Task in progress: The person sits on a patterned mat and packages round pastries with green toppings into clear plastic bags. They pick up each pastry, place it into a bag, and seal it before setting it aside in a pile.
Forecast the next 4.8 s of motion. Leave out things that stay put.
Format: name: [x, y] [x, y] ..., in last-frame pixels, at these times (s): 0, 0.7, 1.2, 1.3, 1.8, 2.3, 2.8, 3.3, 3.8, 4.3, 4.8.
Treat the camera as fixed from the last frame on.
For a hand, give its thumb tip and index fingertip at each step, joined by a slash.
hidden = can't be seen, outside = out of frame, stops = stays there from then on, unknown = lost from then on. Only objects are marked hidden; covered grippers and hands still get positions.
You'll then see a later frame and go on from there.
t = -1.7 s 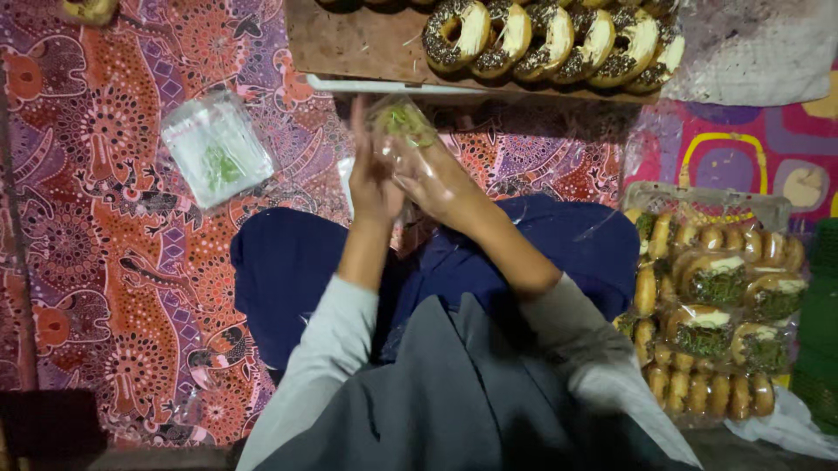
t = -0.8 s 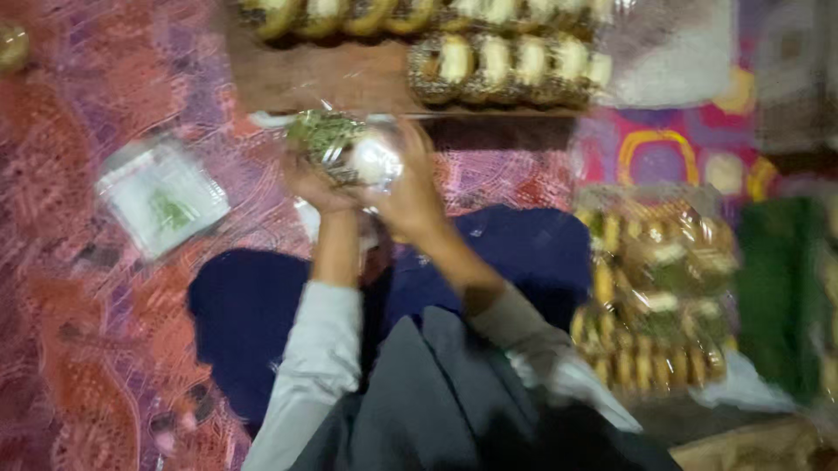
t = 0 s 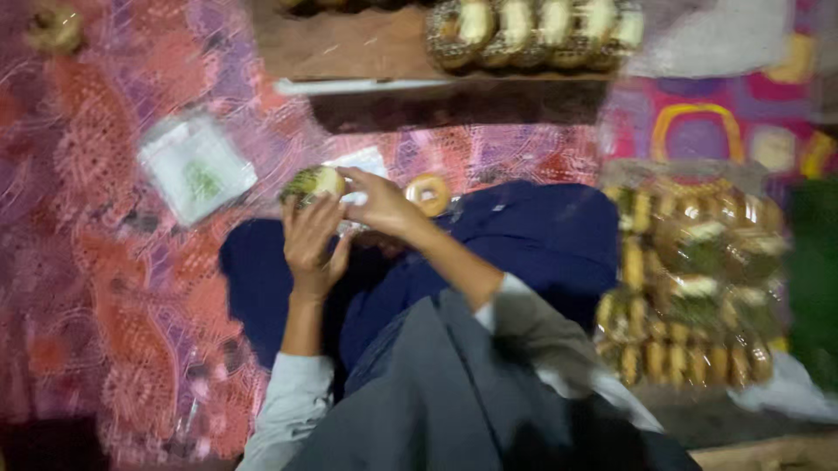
chocolate and cream donut: [314, 187] [269, 281] [264, 247] [257, 255] [271, 280] [225, 261] [373, 212] [421, 188] [423, 190] [424, 193] [426, 196]
chocolate and cream donut: [458, 31] [458, 31] [458, 31] [458, 31] [458, 31] [458, 31] [458, 31] [458, 31] [458, 31] [458, 31] [450, 15]
clear bag with green logo: [318, 188] [289, 275] [281, 244] [271, 254] [278, 272] [235, 255] [377, 211] [421, 189] [422, 192] [424, 195] [427, 198]
clear bag with green logo: hidden [306, 197] [306, 197] [306, 197] [306, 197] [306, 197] [306, 197] [354, 174] [319, 164] [337, 114] [315, 102]
left hand: [346, 226]/[338, 209] [247, 257]/[253, 247] [246, 266]/[245, 256] [244, 268]/[232, 258] [270, 274]/[232, 268] [205, 292]/[222, 298] [338, 220]/[334, 225] [357, 175]/[357, 167] [321, 147]/[308, 128] [349, 141]/[334, 110] [305, 97]/[307, 85]
right hand: [343, 210]/[334, 169] [251, 264]/[222, 251] [309, 257]/[292, 218] [307, 261]/[292, 234] [292, 252]/[291, 249] [264, 249]/[276, 248] [381, 195]/[391, 180] [407, 157]/[421, 127] [368, 156]/[369, 129] [368, 179]/[362, 145] [456, 66]/outside

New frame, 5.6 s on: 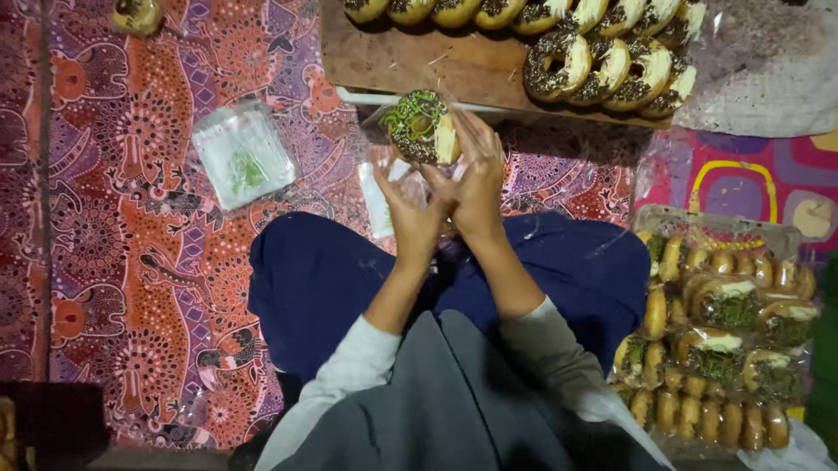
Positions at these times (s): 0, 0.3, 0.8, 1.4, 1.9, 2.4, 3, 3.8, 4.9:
chocolate and cream donut: [424, 130] [399, 159] [309, 307] [300, 307] [327, 296] [332, 310] [480, 224] [569, 260] [725, 426]
clear bag with green logo: [419, 131] [403, 161] [308, 302] [299, 305] [324, 291] [331, 309] [480, 224] [569, 261] [725, 426]
clear bag with green logo: hidden hidden [402, 204] [402, 204] [402, 204] [402, 204] [402, 204] [402, 204] [405, 185]
left hand: [443, 184]/[382, 149] [431, 220]/[421, 200] [289, 281]/[303, 273] [281, 295]/[285, 281] [288, 284]/[304, 275] [299, 306]/[305, 323] [459, 220]/[438, 213] [553, 287]/[569, 252] [416, 203]/[414, 197]
right hand: [424, 170]/[450, 108] [412, 188]/[429, 132] [322, 294]/[328, 287] [370, 235]/[354, 211] [343, 260]/[336, 259] [360, 270]/[373, 275] [493, 215]/[499, 209] [564, 253]/[551, 231] [624, 283]/[625, 270]

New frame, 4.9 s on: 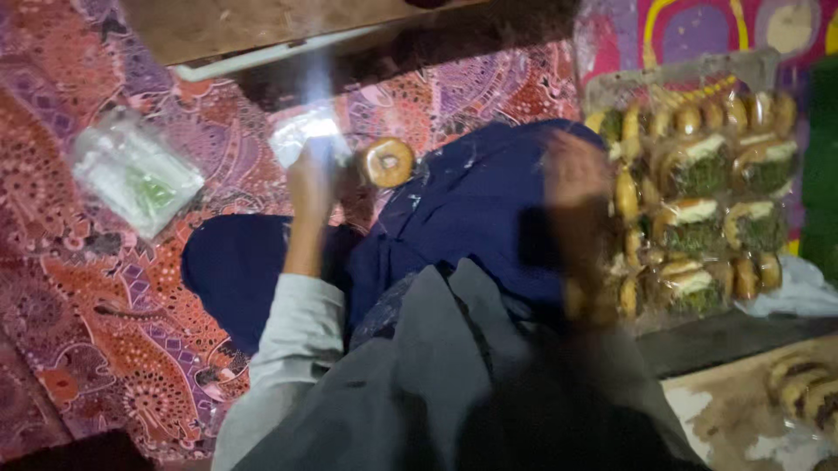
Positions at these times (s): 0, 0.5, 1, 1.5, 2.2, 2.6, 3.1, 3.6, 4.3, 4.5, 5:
chocolate and cream donut: outside outside outside outside [318, 4] [246, 151] [247, 277] [252, 241] [272, 246] [343, 185] [393, 162]
clear bag with green logo: [309, 139] [315, 142] [344, 44] [313, 22] [315, 10] [251, 153] [248, 276] [254, 242] [275, 245] [343, 185] [392, 163]
clear bag with green logo: hidden hidden hidden hidden [317, 145] [317, 145] [317, 145] [317, 145] [317, 145] [317, 145] [338, 142]
left hand: [331, 154]/[327, 149] [300, 114]/[273, 88] [329, 46]/[317, 17] [263, 22]/outside [356, 75]/[335, 56] [310, 194]/[293, 172] [238, 252]/[239, 242] [243, 252]/[230, 243] [258, 275]/[266, 283] [316, 205]/[309, 204] [335, 150]/[334, 138]
right hand: [562, 167]/[561, 153] [359, 126]/[351, 88] [356, 105]/[338, 70] outside [342, 54]/outside [301, 170]/[283, 120] [237, 260]/[207, 250] [295, 231]/[281, 207] [317, 220]/[327, 216] [357, 158]/[362, 141] [353, 118]/[362, 91]

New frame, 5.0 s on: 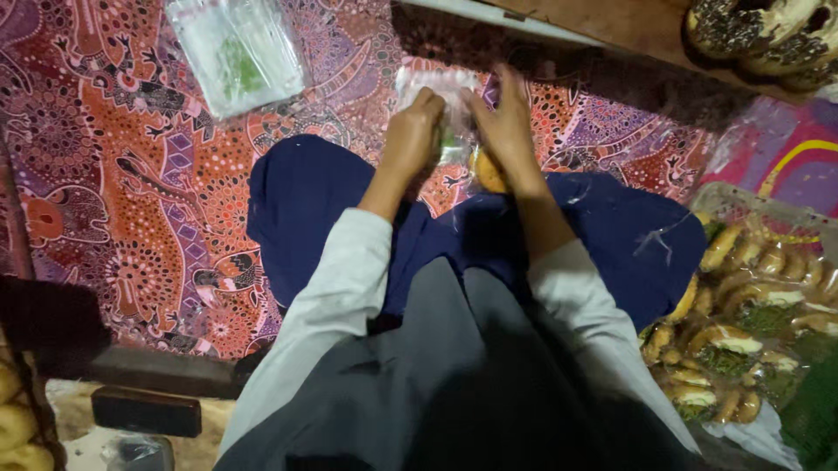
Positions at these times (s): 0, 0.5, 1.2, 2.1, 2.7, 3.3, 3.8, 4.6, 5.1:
chocolate and cream donut: hidden hidden hidden hidden outside [328, 179] [307, 245] [337, 235] [346, 225]
clear bag with green logo: [443, 115] [430, 100] [433, 114] outside outside [332, 178] [310, 243] [335, 224] [348, 223]
left hand: [431, 119]/[437, 107] [429, 88]/[412, 37] [411, 70]/[406, 53] outside outside [308, 189]/[310, 177] [291, 197]/[295, 185] [274, 203]/[310, 193] [315, 230]/[318, 246]
right hand: [472, 98]/[493, 75] [453, 95]/[446, 82] [532, 88]/[539, 59] unknown

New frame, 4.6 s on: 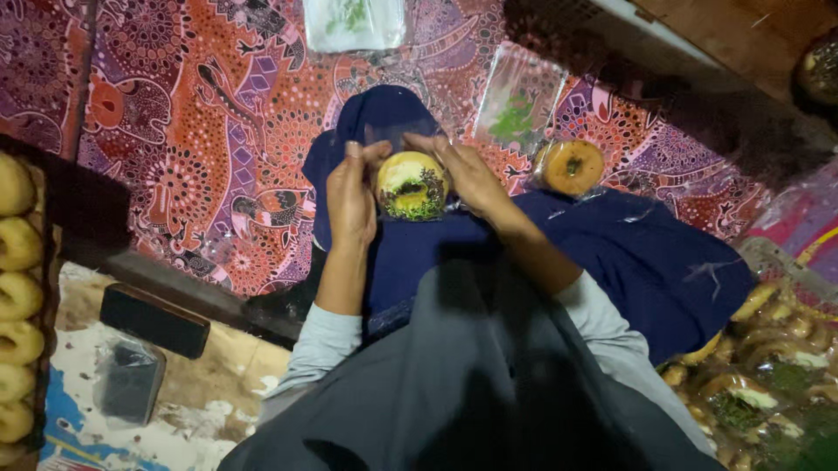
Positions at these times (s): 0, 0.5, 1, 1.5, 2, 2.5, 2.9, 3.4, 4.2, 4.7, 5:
chocolate and cream donut: [411, 187] [416, 183] [586, 151] [576, 155] stops
clear bag with green logo: [410, 178] [414, 184] [577, 154] [569, 158] stops
clear bag with green logo: [520, 98] [520, 98] [531, 97] [532, 94] [524, 78] [518, 71] [508, 94] [520, 99] [564, 12] outside outside
left hand: [349, 147]/[382, 147] [379, 184]/[378, 200] [519, 90]/[523, 62] [519, 88]/[522, 78] [502, 69]/[502, 50] [492, 67]/[496, 54] [487, 62]/[496, 54] [501, 90]/[508, 78] [544, 31]/outside outside outside
right hand: [435, 140]/[408, 138] [443, 173]/[454, 184] [601, 136]/[610, 124] [551, 72]/[548, 68] [592, 76]/[589, 75] [552, 65]/[554, 55] [574, 90]/[570, 77] [522, 77]/[543, 53] [544, 50]/outside unknown

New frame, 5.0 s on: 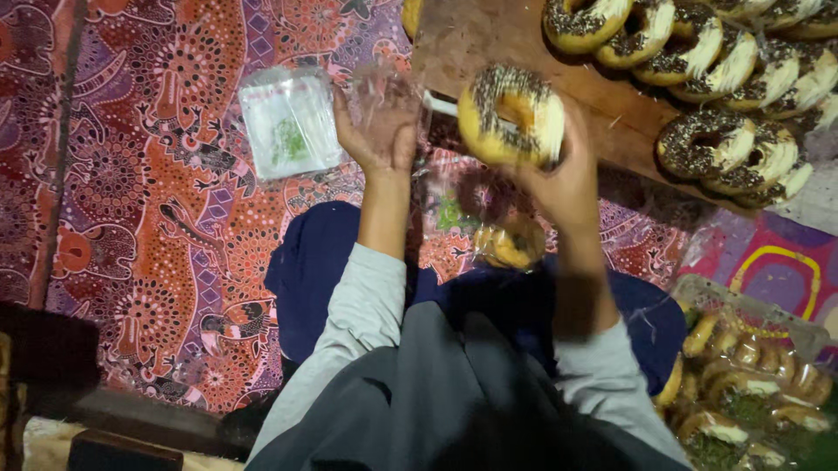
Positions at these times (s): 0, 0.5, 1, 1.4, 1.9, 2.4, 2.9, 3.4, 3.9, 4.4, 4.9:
chocolate and cream donut: [512, 118] [449, 134] [408, 214] [356, 329] [359, 323] [369, 321] [362, 310] [466, 275] [533, 252] [668, 380] outside
clear bag with green logo: [384, 111] [447, 134] [411, 218] [358, 319] [362, 319] [369, 312] [362, 310] [465, 277] [533, 252] [668, 380] outside
bagged golden donut: hidden hidden hidden hidden hidden hidden hidden hidden hidden [595, 331] [536, 287]
left hand: [338, 92]/[367, 73] [447, 163]/[441, 127] [435, 288]/[431, 265] [324, 294]/[333, 285] [328, 317]/[331, 303] [303, 296]/[339, 284] [330, 325]/[330, 339] [430, 299]/[426, 301] [520, 253]/[518, 239] [625, 416]/[680, 427] [491, 297]/[528, 240]
right hand: [494, 156]/[538, 86] [446, 177]/[487, 125] [419, 247]/[432, 191] [355, 318]/[355, 307] [415, 249]/[406, 226] [386, 287]/[368, 283] [390, 289]/[405, 299] [482, 267]/[478, 253] [569, 246]/[569, 235] [685, 395]/[667, 354] outside

